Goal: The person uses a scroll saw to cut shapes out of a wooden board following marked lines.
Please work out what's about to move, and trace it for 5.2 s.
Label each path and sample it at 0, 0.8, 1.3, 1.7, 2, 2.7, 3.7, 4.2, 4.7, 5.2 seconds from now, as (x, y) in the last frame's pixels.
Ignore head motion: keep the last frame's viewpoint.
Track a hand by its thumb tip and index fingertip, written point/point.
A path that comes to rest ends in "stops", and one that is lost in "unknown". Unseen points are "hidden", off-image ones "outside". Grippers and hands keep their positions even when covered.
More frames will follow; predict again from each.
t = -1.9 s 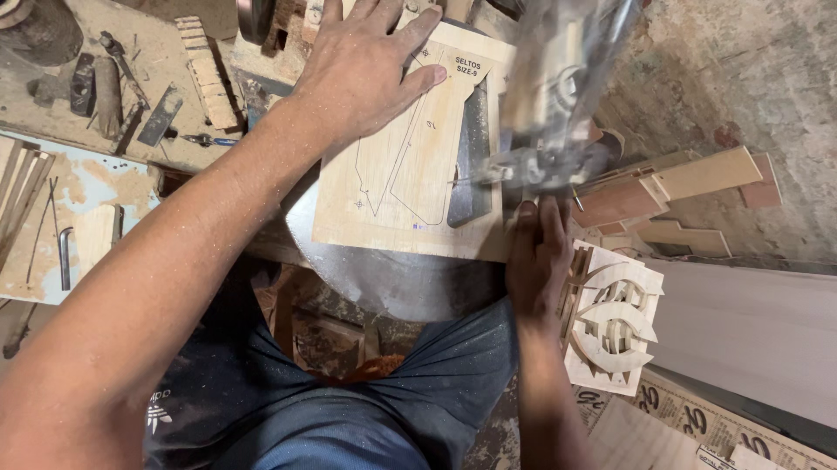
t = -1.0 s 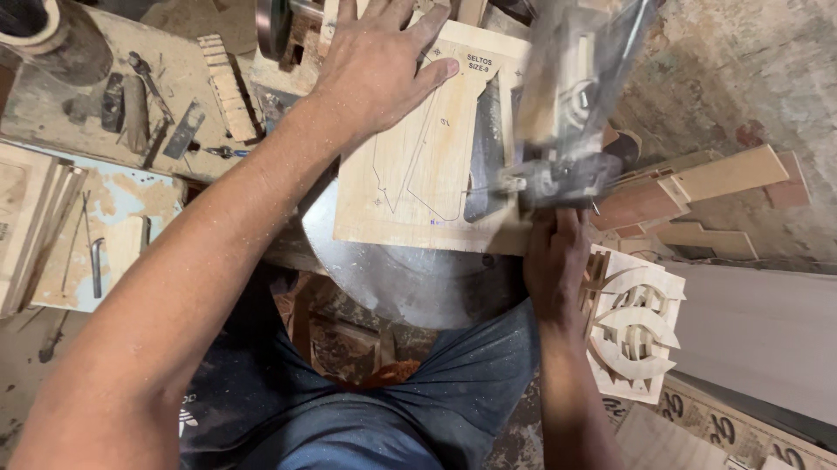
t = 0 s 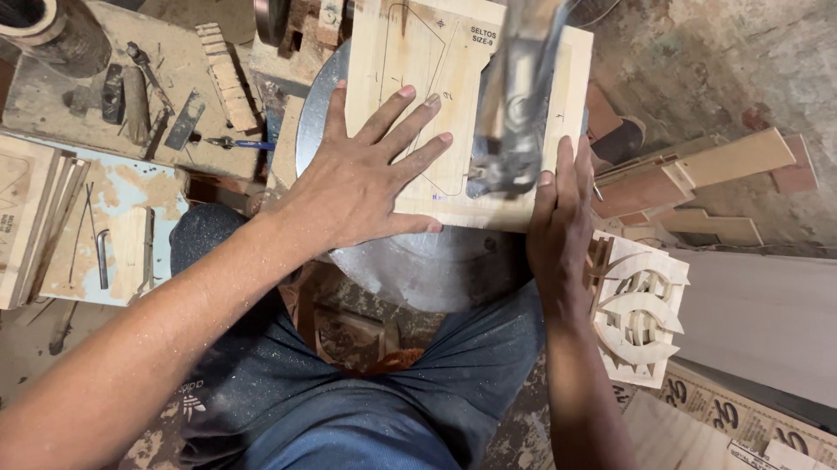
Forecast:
plywood board with marked outlines and cutouts: (464, 107) (460, 103) (452, 97) (428, 102) (412, 101) (390, 137) (380, 146) (364, 178) (368, 177) (368, 172)
left hand: (434, 234)/(443, 138) (433, 224)/(440, 128) (451, 223)/(436, 128) (438, 233)/(451, 144) (453, 231)/(445, 143) (306, 144)/(304, 128) (299, 192)/(311, 179) (317, 247)/(327, 229) stops
right hand: (552, 180)/(554, 163) (550, 166)/(566, 133) (462, 210)/(518, 170) (468, 202)/(509, 163) (463, 212)/(523, 169) (484, 203)/(500, 184) (493, 187)/(491, 165) (497, 180)/(494, 150) (493, 165)/(496, 140) (499, 152)/(530, 112)

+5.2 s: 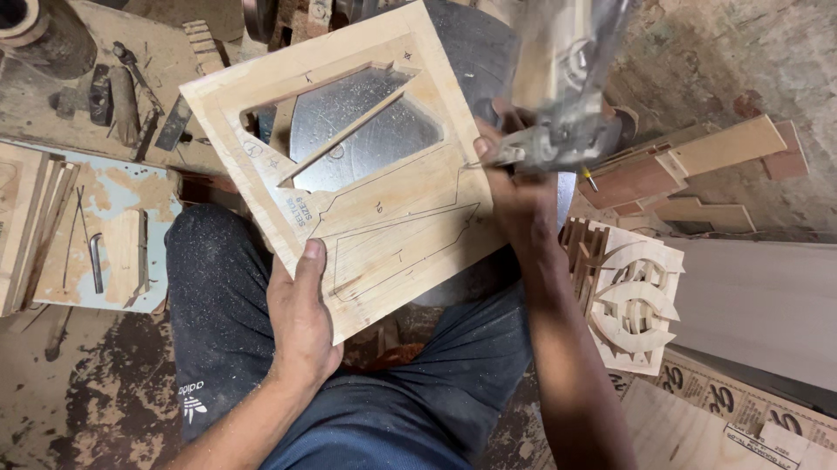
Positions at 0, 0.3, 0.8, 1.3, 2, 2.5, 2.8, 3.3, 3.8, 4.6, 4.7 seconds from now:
plywood board with marked outlines and cutouts: (356, 170) (356, 167) (358, 168) (352, 177) (357, 157) (357, 153) (360, 155) (357, 155) (376, 195) (390, 223) (388, 221)
left hand: (312, 248)/(319, 225) (312, 243)/(315, 219) (315, 245)/(321, 221) (309, 255)/(310, 232) (307, 237)/(300, 210) (319, 235)/(316, 212) (319, 238)/(293, 210) (228, 192)/(134, 159) (276, 204)/(251, 162) (308, 261)/(315, 239) (307, 260)/(314, 240)
right hand: (487, 146)/(517, 103) (494, 146)/(511, 114) (494, 133)/(503, 97) (489, 133)/(499, 113) (471, 128)/(493, 102) (493, 121)/(507, 104) (482, 139)/(500, 123) (477, 153)/(488, 152) (479, 136)/(518, 94) (460, 105)/(459, 69) (461, 121)/(471, 70)

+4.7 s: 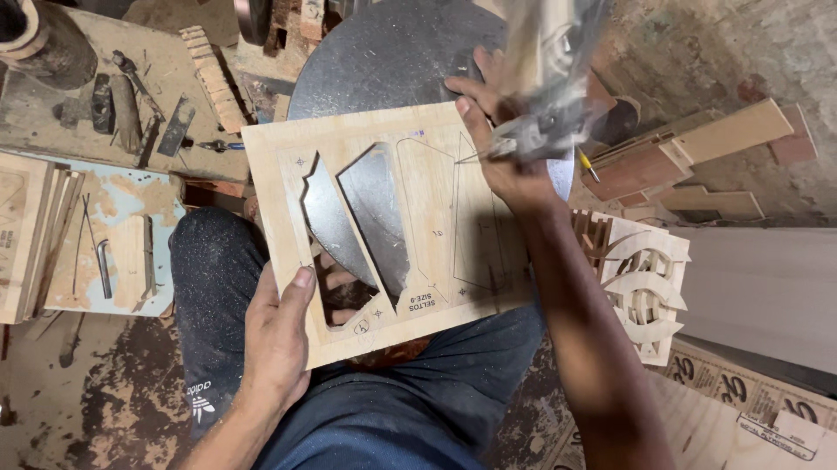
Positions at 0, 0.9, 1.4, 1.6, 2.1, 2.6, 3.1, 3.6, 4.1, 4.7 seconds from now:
plywood board with marked outlines and cutouts: (390, 232) (393, 230) (393, 232) (393, 231) (389, 225) (389, 219) (389, 216) (381, 226) (378, 213) (384, 200)
left hand: (308, 273)/(314, 251) (303, 269)/(310, 246) (301, 272)/(306, 246) (302, 271)/(307, 248) (298, 264)/(301, 232) (296, 261)/(303, 234) (296, 257)/(303, 231) (290, 264)/(291, 230) (314, 242)/(225, 178) (433, 233)/(430, 160)
right hand: (463, 130)/(474, 77) (468, 110)/(480, 65) (460, 124)/(475, 62) (468, 112)/(481, 57) (463, 107)/(467, 70) (470, 100)/(466, 64) (468, 98)/(477, 56) (458, 117)/(471, 72) (461, 128)/(476, 59) (483, 67)/(460, 86)

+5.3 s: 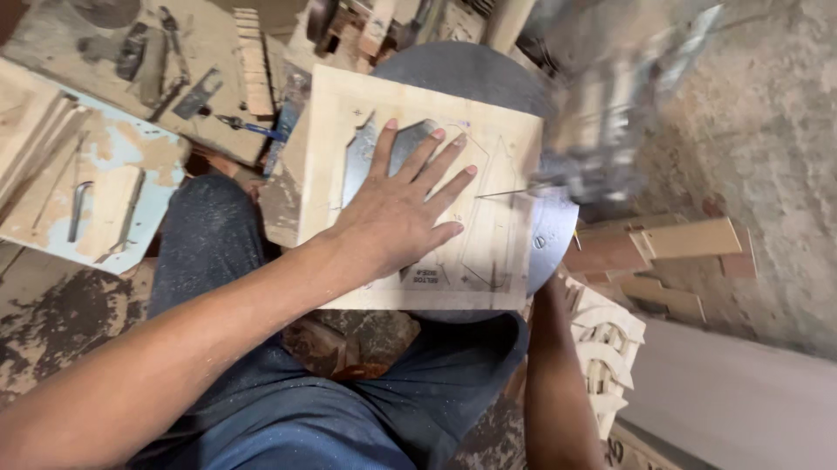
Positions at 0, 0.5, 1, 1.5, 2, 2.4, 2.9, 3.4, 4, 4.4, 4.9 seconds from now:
plywood board with marked outlines and cutouts: (418, 196) (420, 208) (417, 208) (410, 221) (395, 252) (395, 252) (395, 252) (395, 252) (395, 252) (395, 252) (481, 209)
tapered plywood cutout piece: hidden hidden hidden hidden (66, 239) (117, 216) stops
scroll saw upper arm with blade clamp: (595, 117) (595, 117) (595, 117) (595, 117) (595, 117) (595, 117) (572, 210) (666, 147) (642, 111) (679, 71) (761, 107)
left hand: (461, 226)/(469, 172) (462, 223)/(463, 179) (261, 117)/(276, 59) (384, 209)/(392, 169) (77, 254)/(38, 240) (146, 182)/(84, 149) (477, 279)/(482, 263) (513, 219)/(511, 204) (518, 207)/(512, 195) (522, 207)/(525, 195) (401, 163)/(372, 79)
right hand: (551, 195)/(564, 179) (343, 350)/(325, 306) (414, 319)/(352, 322) (427, 314)/(378, 304) (291, 446)/(278, 394) (564, 121)/(557, 86) (483, 343)/(478, 329) (718, 94)/outside (623, 132)/(668, 89) (703, 71)/(730, 33) (644, 190)/(688, 147)

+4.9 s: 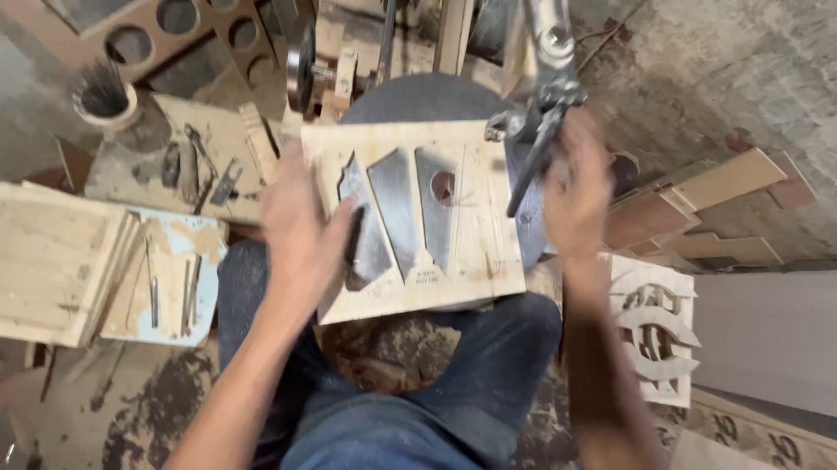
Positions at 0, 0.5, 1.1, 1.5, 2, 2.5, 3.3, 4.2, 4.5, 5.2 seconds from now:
plywood board with marked outlines and cutouts: (416, 215) (393, 220) (359, 209) (369, 210) (362, 213) (368, 212) (375, 211) (379, 197) (379, 197) (386, 203)
scroll saw upper arm with blade clamp: (555, 42) (555, 42) (555, 42) (555, 42) (555, 42) (555, 42) (525, 107) (498, 117) (503, 133) (503, 133)
left hand: (351, 201)/(305, 148) (292, 200)/(284, 185) (273, 180)/(261, 165) (287, 184)/(278, 172) (284, 189)/(271, 172) (294, 185)/(279, 164) (475, 223)/(469, 157) (477, 214)/(489, 188) (397, 191)/(386, 144) (314, 215)/(324, 205)
right hand: (557, 156)/(565, 110) (505, 231)/(455, 221) (442, 234)/(416, 219) (443, 234)/(415, 222) (440, 235)/(405, 231) (455, 240)/(419, 231) (457, 85)/(463, 40) (552, 91)/(563, 49) unknown

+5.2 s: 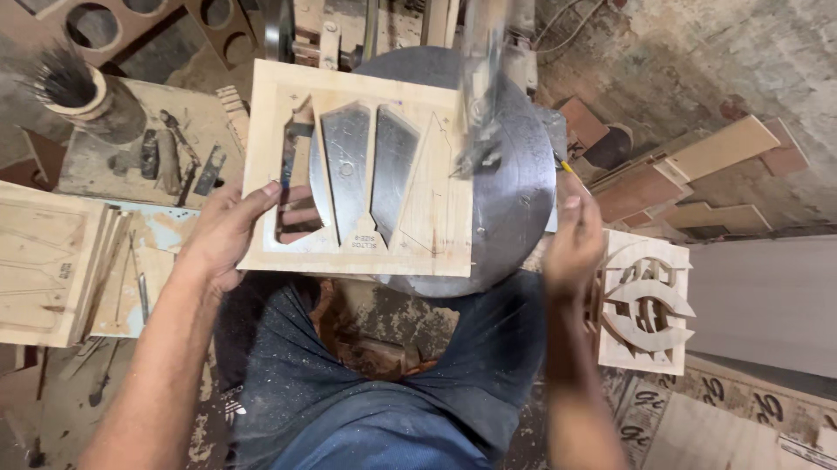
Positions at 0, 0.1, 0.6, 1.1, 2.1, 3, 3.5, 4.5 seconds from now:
plywood board with marked outlines and cutouts: (360, 172) (362, 171) (360, 163) (360, 162) (360, 165) (357, 156) (362, 156) (361, 149)
right hand: (543, 209)/(556, 183) (510, 218)/(518, 190) (469, 222)/(475, 191) (469, 216)/(474, 185) (565, 196)/(568, 176) (467, 203)/(472, 174) (467, 200)/(471, 173) (467, 196)/(469, 189)

